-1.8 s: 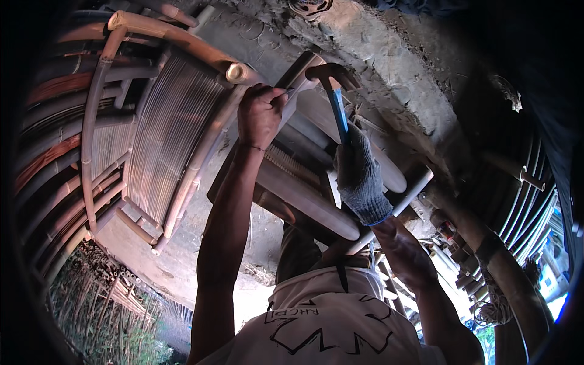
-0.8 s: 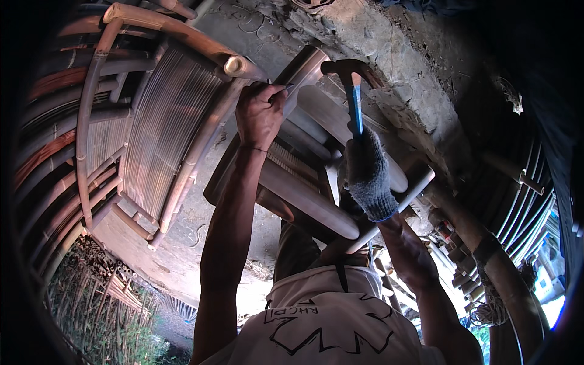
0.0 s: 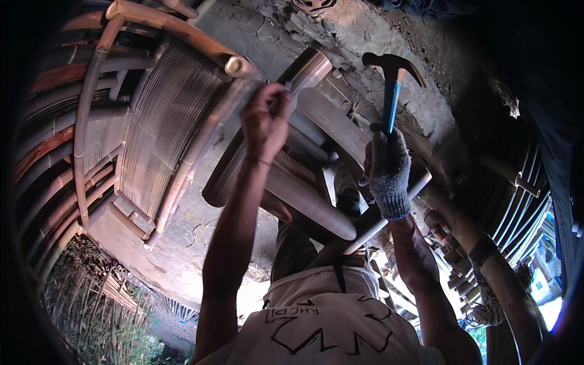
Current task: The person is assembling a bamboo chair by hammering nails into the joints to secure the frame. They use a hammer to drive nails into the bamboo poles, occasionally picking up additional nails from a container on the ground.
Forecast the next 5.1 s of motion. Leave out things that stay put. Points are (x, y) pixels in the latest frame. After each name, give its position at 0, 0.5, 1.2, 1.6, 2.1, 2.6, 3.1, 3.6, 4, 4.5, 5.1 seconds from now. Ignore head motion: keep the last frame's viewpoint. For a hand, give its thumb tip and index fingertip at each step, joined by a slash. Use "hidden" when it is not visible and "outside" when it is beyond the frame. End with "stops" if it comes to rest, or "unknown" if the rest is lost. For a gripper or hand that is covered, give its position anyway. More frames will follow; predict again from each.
claw hammer with blue handle: (391, 102) (374, 106) (345, 101) (342, 93) (385, 136) (350, 104) (290, 189) (259, 186) (250, 197) (355, 216) (387, 274)
small bamboo chair frame: (310, 162) (310, 162) (310, 162) (306, 158) (307, 164) (308, 161) (285, 180) (278, 187) (290, 183) (316, 234) (346, 226)
left hand: (288, 95)/(284, 91) (292, 86)/(291, 82) (291, 88)/(282, 80) (283, 123)/(252, 114) (287, 126)/(256, 115) (289, 123)/(258, 112) (233, 198)/(211, 177) (236, 196)/(218, 174) (237, 195)/(221, 173) (283, 233)/(273, 218) (300, 209)/(305, 192)
right hand: (375, 134)/(371, 129) (362, 146)/(360, 136) (348, 142)/(350, 129) (347, 126)/(349, 119) (345, 142)/(351, 141) (344, 135)/(352, 132) (309, 204)/(295, 196) (282, 203)/(279, 193) (271, 207)/(270, 202) (340, 239)/(329, 226) (373, 281)/(376, 259)

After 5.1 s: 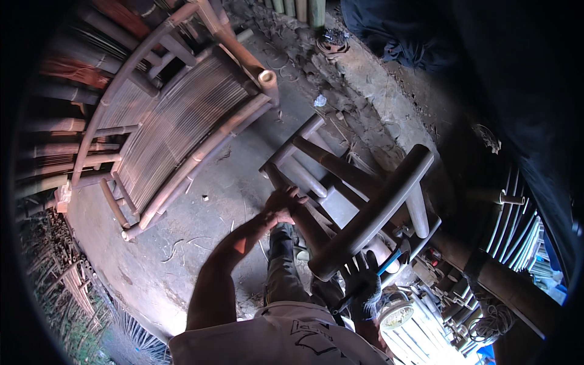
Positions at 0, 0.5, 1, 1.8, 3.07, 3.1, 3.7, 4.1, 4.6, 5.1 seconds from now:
claw hammer with blue handle: (385, 266) (391, 292) (431, 266) (386, 178) (367, 255) (371, 253) (373, 239) (273, 173) (268, 162) (327, 196)
small bamboo chair frame: (345, 201) (345, 214) (347, 216) (281, 217) (251, 200) (251, 200) (251, 200) (251, 200) (251, 200) (257, 199)
left hand: (295, 214)/(302, 196) (297, 228)/(291, 215) (296, 196)/(293, 206) (248, 248)/(252, 250) (378, 278)/(377, 263) (383, 278)/(381, 263) (362, 256)/(363, 253) (275, 212)/(271, 209) (277, 210)/(273, 211) (274, 208)/(270, 205)
right hand: (370, 272)/(372, 251) (387, 288)/(384, 282) (426, 266)/(420, 259) (386, 179)/(381, 176) (374, 283)/(372, 278) (379, 280)/(377, 275) (382, 260)/(383, 263) (284, 192)/(279, 179) (274, 174)/(271, 165) (328, 214)/(326, 210)

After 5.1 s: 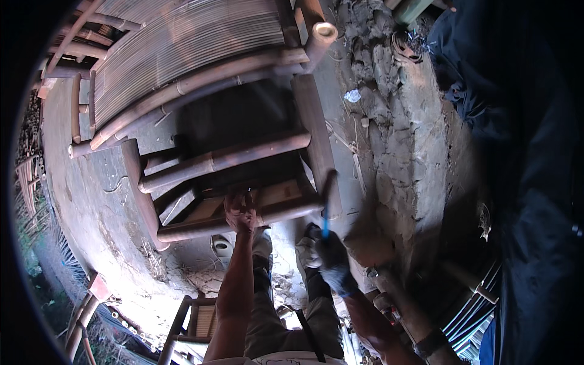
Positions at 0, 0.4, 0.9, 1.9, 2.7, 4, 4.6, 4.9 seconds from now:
claw hammer with blue handle: (326, 219) (379, 228) (359, 221) (351, 230) (369, 225) (351, 227) (364, 224) (388, 220)
small bamboo chair frame: (233, 175) (241, 184) (249, 188) (260, 203) stops
small metal nails: hidden hidden hidden (317, 204) (325, 200) (321, 204) (321, 204) (314, 189)
left hand: (248, 195)/(245, 190) (291, 196)/(291, 191) (295, 190)/(294, 183) (321, 202)/(313, 202) (325, 203)/(320, 198) (322, 206)/(313, 204) (320, 205)/(316, 201) (311, 191)/(314, 187)
right hand: (316, 242)/(315, 235) (375, 242)/(370, 245) (355, 236)/(353, 231) (355, 244)/(361, 232) (363, 239)/(371, 227) (353, 243)/(358, 230) (361, 239)/(369, 227) (377, 237)/(385, 224)

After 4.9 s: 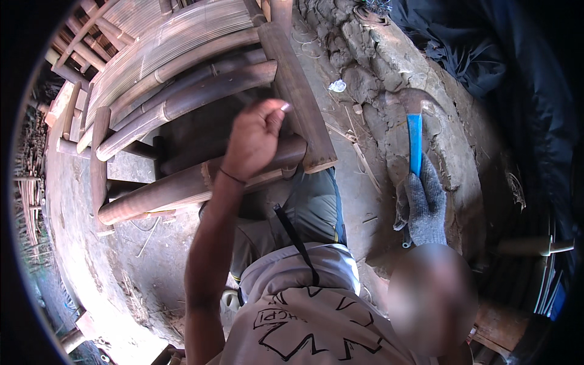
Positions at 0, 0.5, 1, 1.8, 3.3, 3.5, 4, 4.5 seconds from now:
claw hammer with blue handle: (415, 144) (388, 157) (372, 157) (360, 183) (350, 167) (411, 154) (354, 145) (317, 207)
small bamboo chair frame: (208, 130) (208, 130) (208, 130) (210, 132) (203, 133) (199, 135) stops
small metal nails: (286, 108) (311, 137) (314, 138) hidden hidden hidden hidden hidden
left hand: (281, 111)/(285, 106) (310, 141)/(310, 135) (314, 143)/(311, 138) (306, 177)/(285, 148) (314, 177)/(294, 147) (310, 175)/(289, 147) (314, 170)/(291, 135) (309, 252)/(315, 201)
right hand: (410, 179)/(415, 156) (388, 194)/(389, 169) (384, 194)/(380, 158) (361, 210)/(357, 193) (381, 203)/(379, 168) (381, 193)/(391, 153) (363, 185)/(367, 160) (309, 237)/(310, 227)

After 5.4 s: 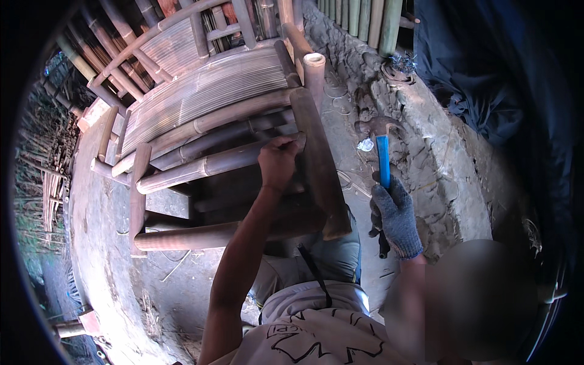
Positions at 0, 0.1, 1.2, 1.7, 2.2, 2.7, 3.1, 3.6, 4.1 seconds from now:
claw hammer with blue handle: (383, 162) (381, 160) (377, 126) (370, 162) (369, 160) (340, 137) (367, 119) (361, 130) (324, 134)
left hand: (297, 145)/(295, 141) (306, 139)/(302, 135) (305, 141)/(304, 140) (305, 138)/(301, 138) (302, 139)/(300, 138) (304, 142)/(302, 139) (292, 128)/(287, 126) (304, 130)/(303, 128) (307, 135)/(306, 133)
right hand: (374, 189)/(372, 178) (376, 187)/(375, 175) (379, 154)/(384, 129) (373, 184)/(374, 169) (372, 186)/(375, 167) (351, 166)/(351, 136) (366, 153)/(370, 128) (365, 158)/(368, 139) (346, 154)/(340, 125)

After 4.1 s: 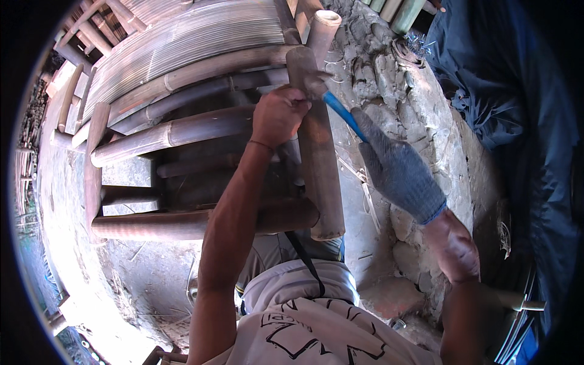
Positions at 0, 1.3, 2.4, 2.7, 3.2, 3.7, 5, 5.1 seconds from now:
claw hammer with blue handle: (341, 112) (379, 184) (102, 331) (93, 289) (263, 283) (221, 95) (362, 171) (343, 148)
left hand: (307, 104)/(305, 102) (194, 296)/(192, 295) (111, 364)/(119, 361) (106, 324)/(111, 324) (128, 246)/(128, 242) (230, 152)/(228, 133) (292, 110)/(292, 101) (291, 109)/(292, 99)
right hand: (366, 143)/(365, 105) (365, 211)/(360, 219) (107, 360)/outside (94, 318)/(101, 329) (245, 322)/(256, 306) (227, 110)/(232, 106) (356, 178)/(362, 180) (354, 173)/(361, 176)

